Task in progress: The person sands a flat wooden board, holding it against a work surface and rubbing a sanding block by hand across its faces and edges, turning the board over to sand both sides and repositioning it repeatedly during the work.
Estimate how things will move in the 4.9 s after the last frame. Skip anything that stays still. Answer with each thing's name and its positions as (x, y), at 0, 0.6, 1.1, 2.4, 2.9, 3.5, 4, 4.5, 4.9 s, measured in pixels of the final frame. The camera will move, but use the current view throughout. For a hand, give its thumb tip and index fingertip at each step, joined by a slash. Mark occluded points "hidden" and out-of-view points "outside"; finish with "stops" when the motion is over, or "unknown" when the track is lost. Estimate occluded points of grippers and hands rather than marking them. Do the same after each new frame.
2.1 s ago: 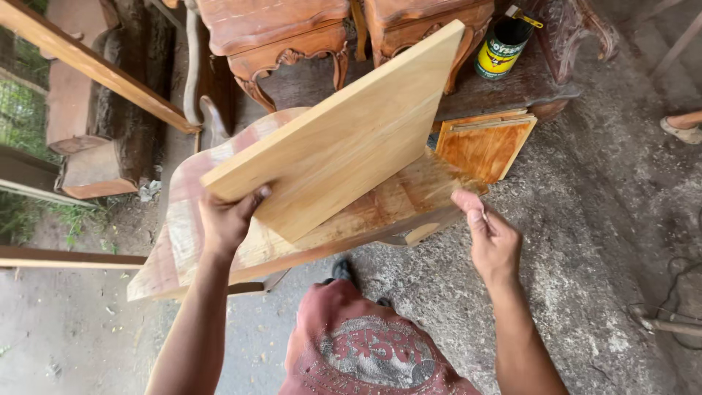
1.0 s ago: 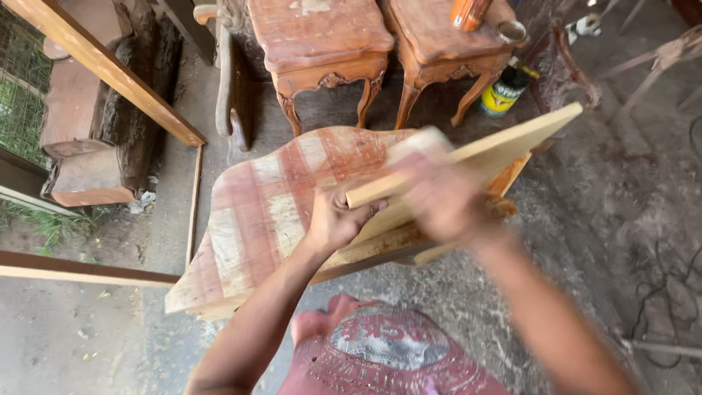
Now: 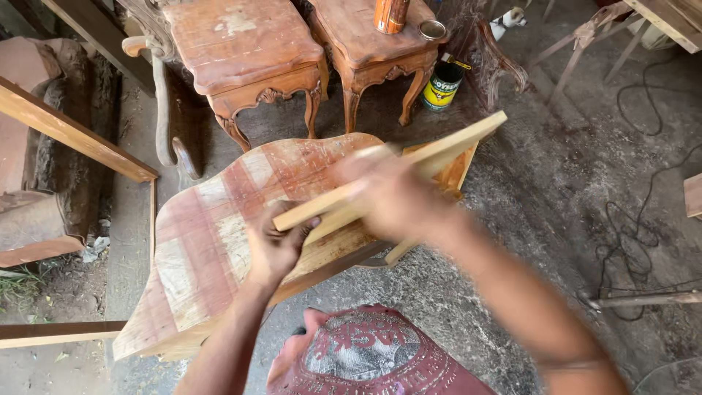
light rectangular wooden board: (367, 197) (373, 187) (370, 166) (377, 176) (365, 164) (378, 164) (362, 160) (355, 159) (355, 164)
reddish folded sandpaper pad: (365, 162) (425, 141) (428, 104) (425, 107) (411, 194) (455, 229) (517, 106) (410, 87) (378, 106)
left hand: (315, 218)/(309, 208) (289, 209)/(276, 192) (319, 186)/(293, 159) (334, 182)/(304, 167) (329, 180)/(294, 164) (410, 97)/(401, 86) (309, 189)/(291, 162) (306, 187)/(291, 179) (307, 192)/(294, 183)
right hand: (372, 179)/(359, 167) (422, 161)/(413, 154) (409, 131)/(400, 115) (428, 129)/(418, 113) (413, 191)/(414, 180) (461, 231)/(452, 224) (520, 135)/(510, 116) (387, 111)/(372, 95) (357, 129)/(341, 103)

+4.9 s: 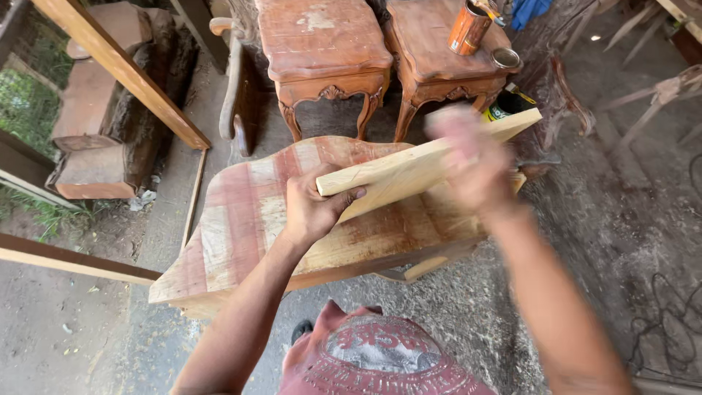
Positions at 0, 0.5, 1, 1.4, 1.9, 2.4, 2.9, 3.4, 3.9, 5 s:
light rectangular wooden board: (411, 176) (413, 168) (395, 168) (394, 166) (403, 156) (352, 165) (366, 224) (370, 225) (375, 208) (408, 181)
reddish folded sandpaper pad: (455, 126) (539, 106) (449, 122) (403, 125) (336, 140) (491, 213) (476, 283) (452, 276) (477, 284) (447, 138)
left hand: (360, 192)/(349, 181) (357, 191)/(347, 179) (350, 186)/(338, 174) (345, 180)/(335, 170) (340, 163)/(333, 152) (291, 124)/(282, 118) (306, 289)/(314, 291) (321, 263)/(319, 261) (331, 210)/(332, 203) (336, 197)/(310, 192)
right hand: (429, 144)/(421, 117) (483, 117)/(475, 100) (454, 132)/(447, 122) (420, 133)/(415, 124) (422, 133)/(416, 120) (491, 231)/(484, 222) (470, 287)/(464, 295) (451, 281)/(450, 275) (481, 286)/(472, 280) (412, 150)/(395, 128)

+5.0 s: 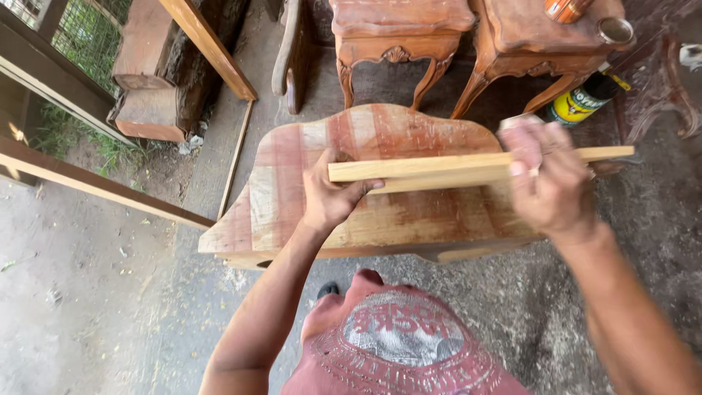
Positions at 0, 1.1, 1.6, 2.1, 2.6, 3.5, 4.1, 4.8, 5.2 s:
light rectangular wooden board: (461, 173) (456, 169) (436, 164) (426, 161) (412, 149) (423, 149) (417, 150) (432, 142) (426, 140)
reddish folded sandpaper pad: (522, 139) (391, 155) (559, 123) (591, 111) (475, 101) (423, 114) (573, 95) (619, 91) (511, 189)
left hand: (378, 180)/(352, 170) (366, 170)/(339, 163) (364, 167)/(334, 158) (355, 153)/(320, 142) (350, 144)/(319, 127) (346, 136)/(320, 119) (349, 139)/(318, 121) (354, 139)/(326, 125) (351, 131)/(335, 114)
right hand: (475, 147)/(461, 120) (421, 174)/(417, 150) (519, 139)/(511, 123) (536, 113)/(534, 97) (490, 111)/(484, 100) (445, 123)/(437, 116) (520, 97)/(508, 95) (595, 80)/(571, 84) (513, 159)/(500, 165)

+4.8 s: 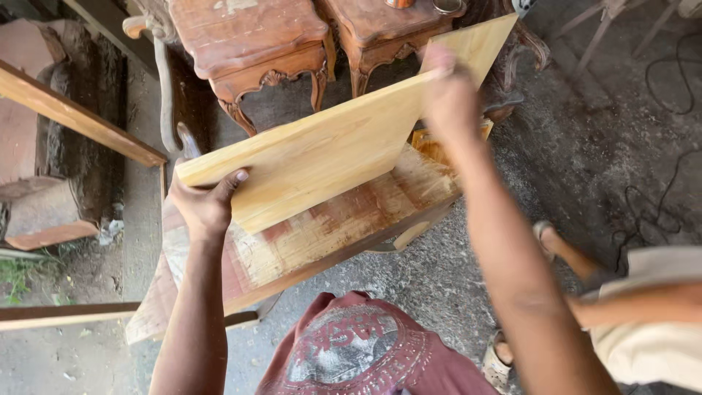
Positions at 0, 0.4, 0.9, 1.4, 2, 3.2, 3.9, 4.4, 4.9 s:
light rectangular wooden board: (320, 148) (316, 148) (323, 176) (331, 193) (331, 199) (333, 187) (329, 189) (330, 188) (334, 190)
reddish folded sandpaper pad: (439, 58) (411, 163) (463, 233) (365, 235) (352, 247) (294, 248) (363, 155) (305, 193) (278, 204)
left hand: (245, 171)/(213, 167) (241, 164)/(220, 153) (266, 184)/(261, 196) (282, 211)/(242, 208) (281, 213)/(243, 208) (263, 211)/(246, 203) (264, 212)/(244, 205) (263, 211)/(237, 206) (266, 220)/(240, 210)
right hand: (416, 55)/(405, 62) (401, 137)/(395, 146) (460, 229)/(451, 226) (355, 238)/(349, 223) (360, 235)/(344, 226) (312, 229)/(299, 218) (325, 183)/(323, 166) (314, 184)/(304, 167) (292, 184)/(281, 169)

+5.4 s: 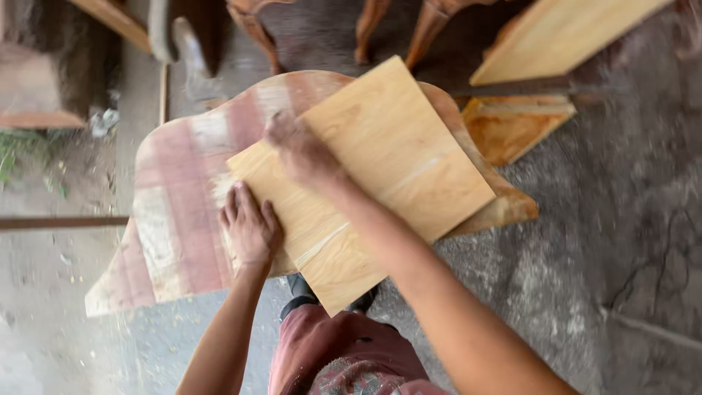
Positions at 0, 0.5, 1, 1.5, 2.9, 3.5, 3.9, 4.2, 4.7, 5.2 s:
light rectangular wooden board: (364, 181) (363, 182) (363, 186) (379, 197) (387, 192) (382, 189) (385, 193) (381, 193) (384, 193) (385, 187)
reddish folded sandpaper pad: (285, 129) (332, 208) (330, 256) (438, 263) (443, 277) (469, 250) (445, 281) (450, 94) (420, 137) (327, 142)
left hand: (270, 197)/(240, 174) (278, 194)/(244, 172) (268, 167)/(251, 144) (315, 265)/(303, 255) (330, 202)/(321, 166) (329, 206)/(322, 170) (329, 207)/(321, 172) (328, 213)/(318, 175) (311, 198)/(285, 164) (302, 191)/(292, 163)
right hand: (297, 118)/(283, 93) (322, 218)/(323, 193) (311, 263)/(321, 239) (426, 257)/(433, 234) (422, 272)/(421, 254) (448, 234)/(465, 216) (425, 271)/(439, 249) (419, 79)/(433, 65) (406, 151)/(409, 122) (309, 147)/(304, 122)

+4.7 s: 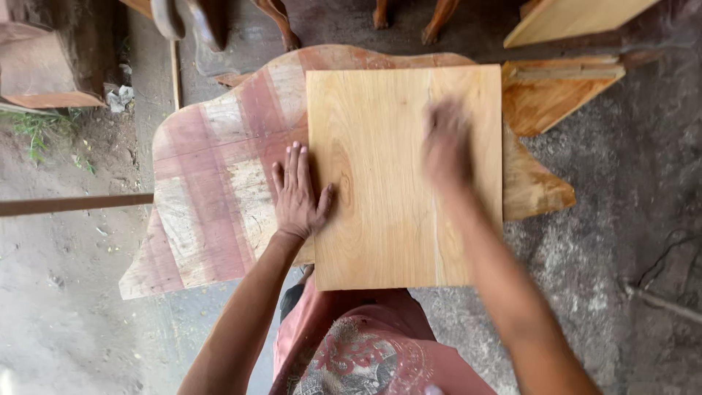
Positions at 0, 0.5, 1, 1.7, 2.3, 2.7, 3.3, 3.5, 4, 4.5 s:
light rectangular wooden board: (406, 178) (407, 172) (416, 202) (436, 230) (435, 238) (436, 233) (438, 230) (436, 231) stops
reddish folded sandpaper pad: (448, 116) (346, 125) (329, 187) (401, 318) (413, 273) (449, 332) (464, 286) (468, 262) (502, 281) (461, 175)
left hand: (330, 183)/(302, 147) (320, 176)/(309, 146) (292, 162)/(285, 144) (322, 155)/(311, 140) (315, 157)/(308, 140) (311, 157)/(306, 142) (311, 161)/(305, 145) (314, 164)/(307, 146) (312, 162)/(303, 145) (305, 161)/(301, 143)
right hand: (431, 132)/(436, 98) (327, 130)/(321, 102) (315, 196)/(301, 172) (380, 323)/(379, 300) (392, 282)/(398, 257) (428, 322)/(422, 298) (440, 280)/(436, 256) (443, 263)/(447, 240) (474, 268)/(480, 246) (442, 178)/(433, 154)

